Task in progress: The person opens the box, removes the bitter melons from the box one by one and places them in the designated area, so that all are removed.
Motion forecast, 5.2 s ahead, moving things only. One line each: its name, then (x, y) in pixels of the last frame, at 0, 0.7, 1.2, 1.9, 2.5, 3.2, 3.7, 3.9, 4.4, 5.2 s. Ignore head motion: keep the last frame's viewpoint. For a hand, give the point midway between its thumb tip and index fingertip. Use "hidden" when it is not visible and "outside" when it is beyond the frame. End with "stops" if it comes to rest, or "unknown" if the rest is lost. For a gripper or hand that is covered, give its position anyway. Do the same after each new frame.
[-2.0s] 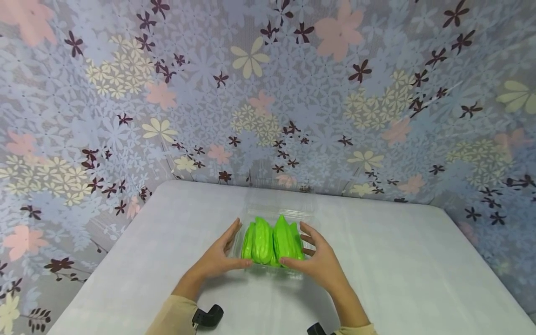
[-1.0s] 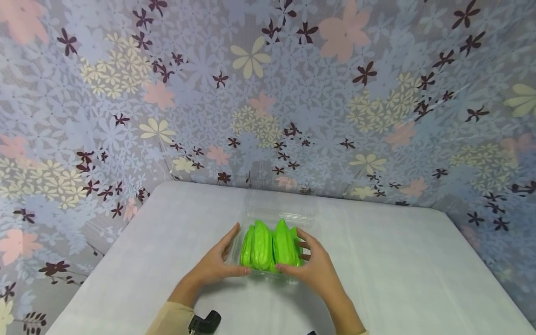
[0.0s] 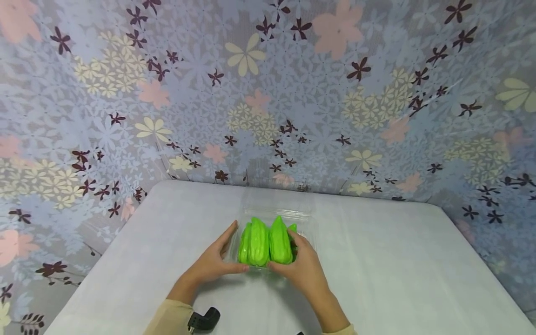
green bitter melon: (280, 240) (282, 239) (289, 234) (311, 227) (328, 226) (347, 229) (360, 234) (365, 236) (376, 240) (387, 248)
right hand: (285, 244) (289, 240) (295, 235) (319, 228) (335, 227) (353, 231) (367, 235) (372, 237) (383, 240) (394, 249)

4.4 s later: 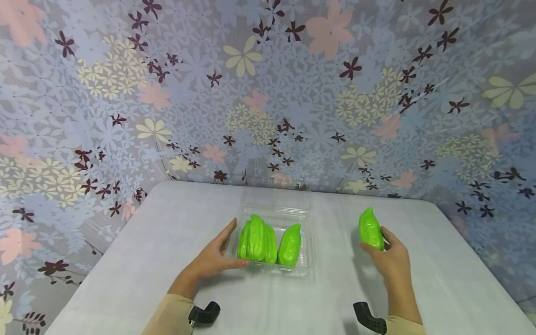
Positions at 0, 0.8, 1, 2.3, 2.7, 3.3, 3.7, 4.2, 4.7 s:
green bitter melon: (371, 232) (382, 240) (384, 242) (387, 245) (381, 246) stops
right hand: (379, 234) (390, 243) (393, 244) (396, 249) (399, 241) (389, 227) (365, 223) (347, 223) (336, 222)

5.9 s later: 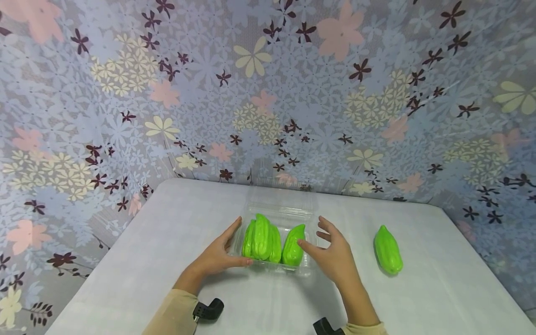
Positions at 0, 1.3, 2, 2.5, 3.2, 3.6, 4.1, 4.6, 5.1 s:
right hand: (315, 226) (295, 231) (290, 234) (283, 236) (277, 239) (276, 239) (271, 237) (268, 237) (265, 237)

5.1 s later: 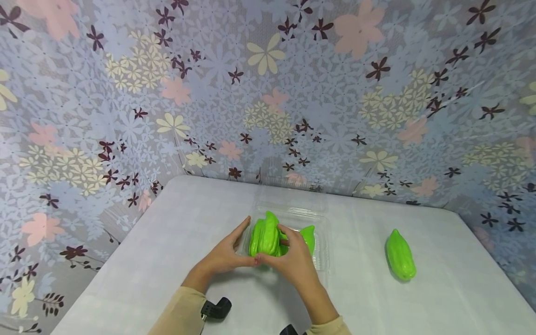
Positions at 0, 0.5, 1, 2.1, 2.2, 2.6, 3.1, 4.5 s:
green bitter melon: (269, 234) (268, 233) (269, 232) (286, 225) (289, 223) (305, 220) (321, 220) (363, 232)
right hand: (274, 238) (274, 236) (275, 237) (294, 228) (297, 227) (313, 223) (329, 224) (372, 236)

